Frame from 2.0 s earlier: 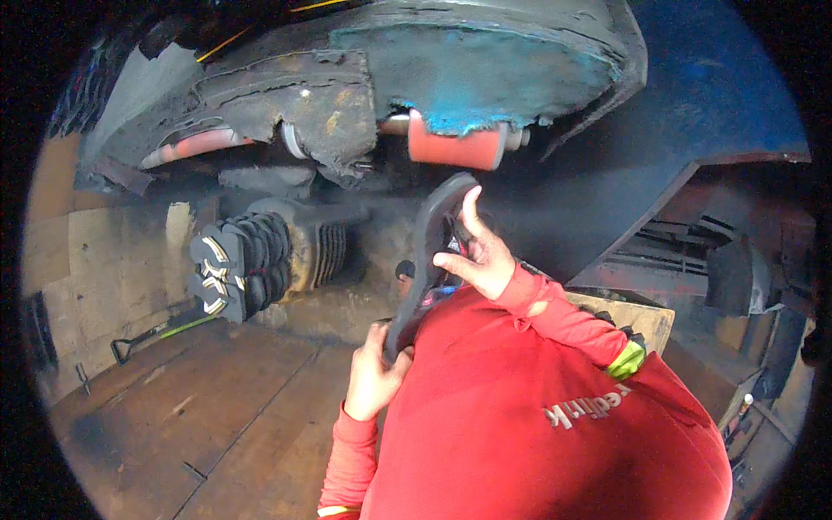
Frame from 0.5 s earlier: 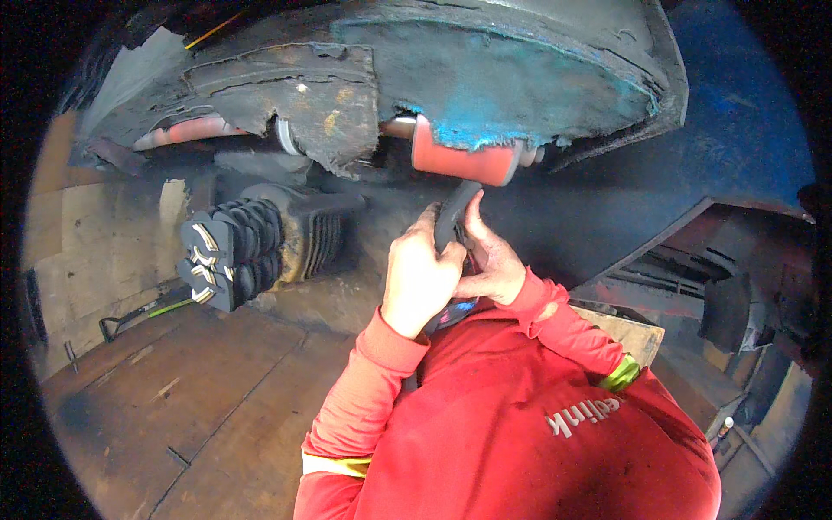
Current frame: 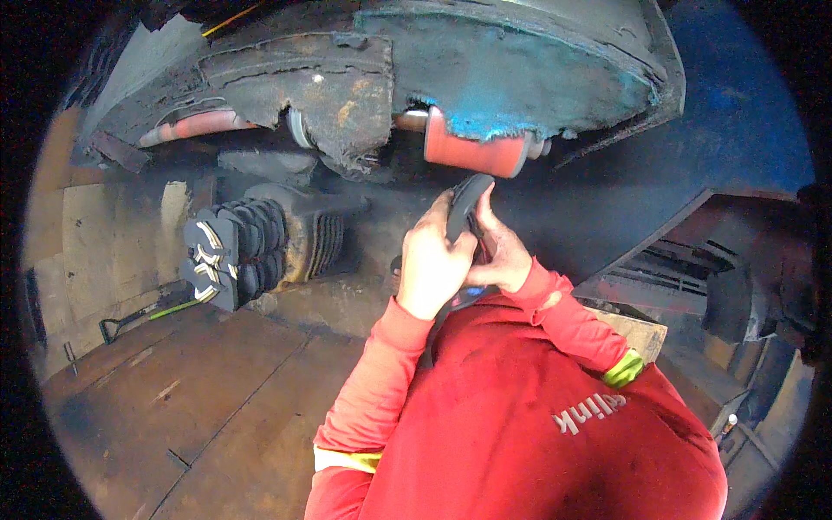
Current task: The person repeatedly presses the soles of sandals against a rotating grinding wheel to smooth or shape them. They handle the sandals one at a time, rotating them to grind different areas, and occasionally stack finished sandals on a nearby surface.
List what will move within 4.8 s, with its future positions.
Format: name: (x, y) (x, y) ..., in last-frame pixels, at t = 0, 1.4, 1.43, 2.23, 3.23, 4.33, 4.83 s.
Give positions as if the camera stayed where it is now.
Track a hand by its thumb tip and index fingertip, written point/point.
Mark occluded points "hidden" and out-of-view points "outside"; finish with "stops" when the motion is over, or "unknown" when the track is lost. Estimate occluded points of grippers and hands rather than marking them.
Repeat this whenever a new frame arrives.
black sandal with pink and blue strap: (467, 240) (470, 244) (470, 246) (467, 227) (479, 230) (462, 215) (473, 219)
left hand: (461, 237)/(450, 204) (480, 195)/(454, 185) (480, 197)/(454, 186) (479, 219)/(462, 195) (492, 201)/(470, 189) (476, 203)/(449, 189) (488, 197)/(458, 190)
right hand: (454, 274)/(484, 174) (458, 259)/(456, 195) (458, 261)/(456, 197) (455, 265)/(468, 200) (466, 265)/(466, 216) (446, 261)/(461, 196) (468, 260)/(468, 201)

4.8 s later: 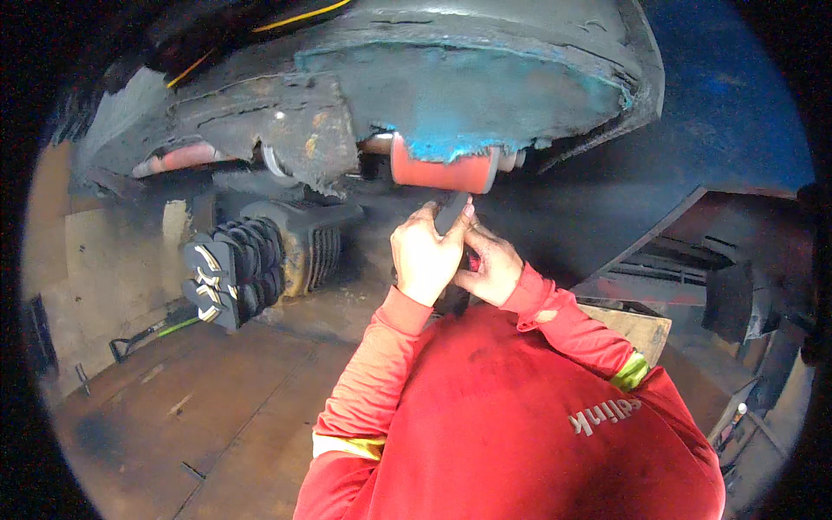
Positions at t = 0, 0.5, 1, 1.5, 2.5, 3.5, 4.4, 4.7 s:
black sandal with pink and blue strap: (456, 231) (448, 230) (445, 227) (442, 222) (451, 220) (441, 230) (445, 221) (447, 213)
left hand: (469, 209)/(440, 203) (462, 219)/(441, 209) (465, 234)/(448, 208) (460, 215)/(435, 206) (468, 220)/(448, 207) (457, 237)/(441, 215) (466, 229)/(447, 218) (468, 215)/(454, 208)
right hand: (454, 272)/(450, 214) (443, 285)/(445, 221) (460, 270)/(457, 220) (435, 273)/(440, 222) (450, 273)/(455, 214) (444, 274)/(442, 229) (451, 270)/(450, 218) (451, 268)/(451, 210)

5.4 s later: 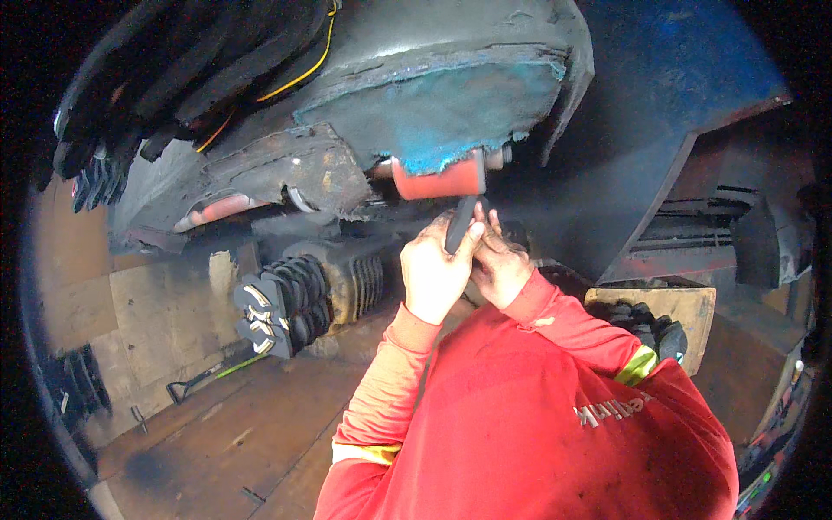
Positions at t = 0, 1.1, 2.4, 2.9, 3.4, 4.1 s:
black sandal with pink and blue strap: (460, 225) (376, 317) hidden hidden hidden hidden
left hand: (477, 227)/(461, 215) (367, 330)/(337, 297) (186, 413)/(189, 370) (297, 376)/(308, 365) (306, 371)/(316, 362) (324, 371)/(332, 365)
right hand: (474, 268)/(459, 226) (425, 384)/(379, 349) unknown

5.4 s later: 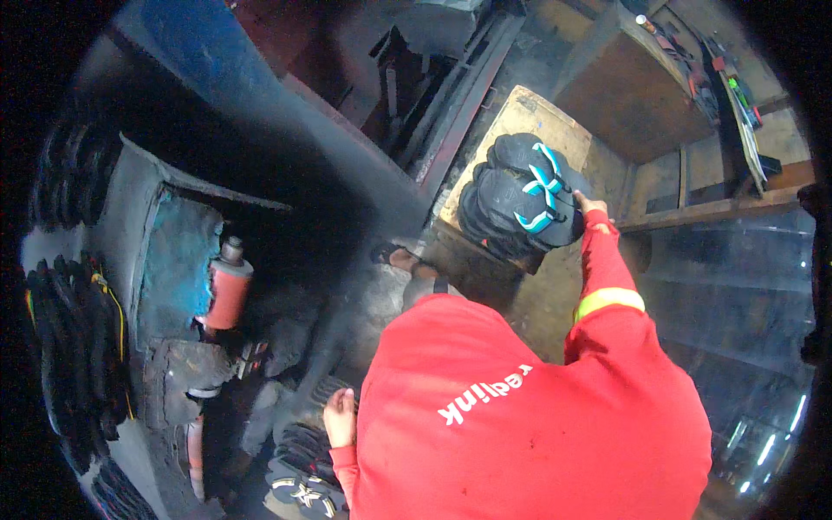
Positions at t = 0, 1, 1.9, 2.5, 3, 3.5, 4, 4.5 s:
black sandal with turquoise strap: (536, 212) (325, 320) (286, 297) (285, 290) (283, 294) (284, 290) (286, 314) (279, 334)
left hand: (349, 391)/(347, 391) (326, 314)/(323, 311) (280, 288)/(281, 301) (276, 281)/(283, 296) (281, 289)/(275, 299) (281, 286)/(273, 297) (293, 317)/(272, 333) (283, 328)/(246, 342)
right hand: (577, 191)/(597, 201) (350, 325)/(310, 302) (317, 324)/(282, 296) (321, 316)/(283, 291) (318, 316)/(284, 298) (317, 316)/(281, 295) (323, 320)/(290, 303) (280, 297)/(273, 305)

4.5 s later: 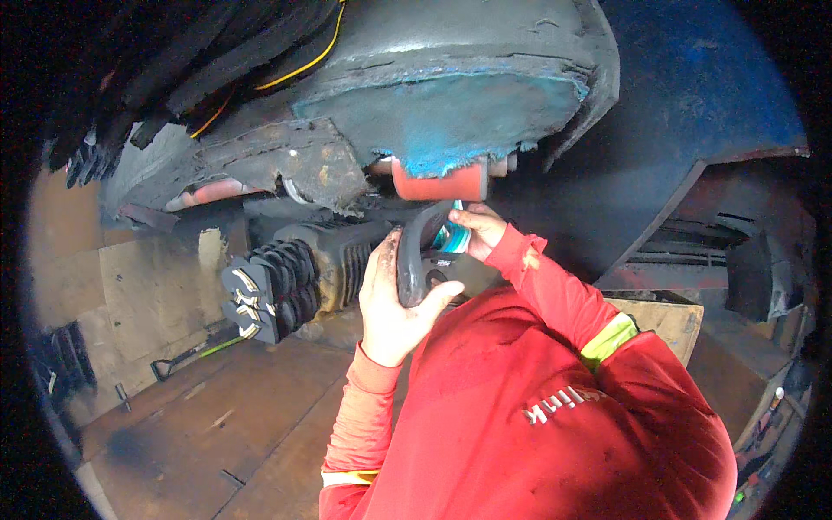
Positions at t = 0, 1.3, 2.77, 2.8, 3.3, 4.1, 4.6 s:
black sandal with turquoise strap: (420, 247) (449, 239) (435, 297) (432, 302) (431, 300) (456, 276) (459, 251)
left hand: (444, 276)/(399, 235) (455, 265)/(432, 222) (425, 378)/(391, 323) (426, 377)/(394, 321) (423, 379)/(392, 346) (478, 227)/(479, 205) (467, 223)/(453, 222)
right hand: (451, 214)/(434, 202) (477, 216)/(464, 198) (461, 268)/(459, 214) (462, 268)/(459, 213) (452, 295)/(463, 208) (464, 259)/(452, 203) (454, 291)/(443, 231)

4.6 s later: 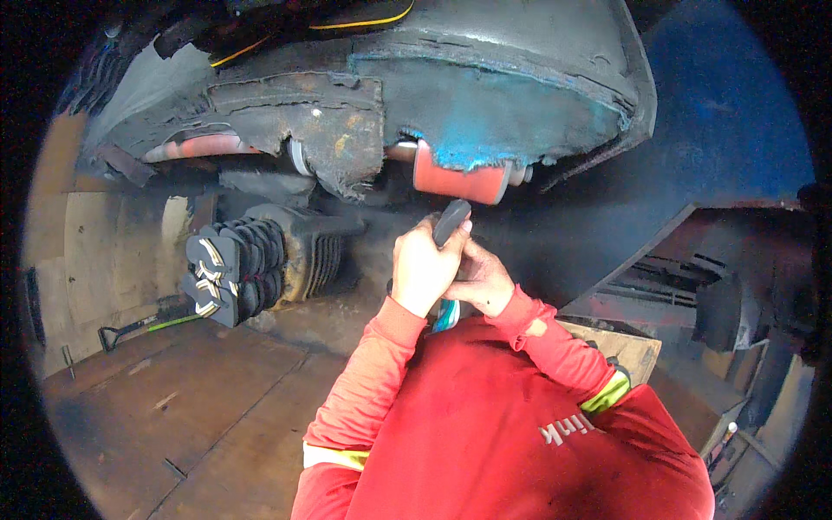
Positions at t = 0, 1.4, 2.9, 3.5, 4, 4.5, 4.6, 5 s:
black sandal with turquoise strap: (450, 253) (473, 265) (465, 238) (455, 229) (460, 233) (454, 231) stops
left hand: (465, 227)/(447, 224) (483, 216)/(467, 210) (479, 229)/(461, 236) (472, 220)/(450, 230) (476, 226)/(458, 230) (475, 230)/(450, 230) (470, 234)/(447, 230) (463, 237)/(447, 233)
right hand: (440, 294)/(436, 232) (475, 276)/(465, 216) (461, 275)/(465, 228) (446, 280)/(452, 233) (460, 270)/(463, 233) (453, 267)/(456, 224) (454, 265)/(456, 224) (450, 265)/(445, 228)

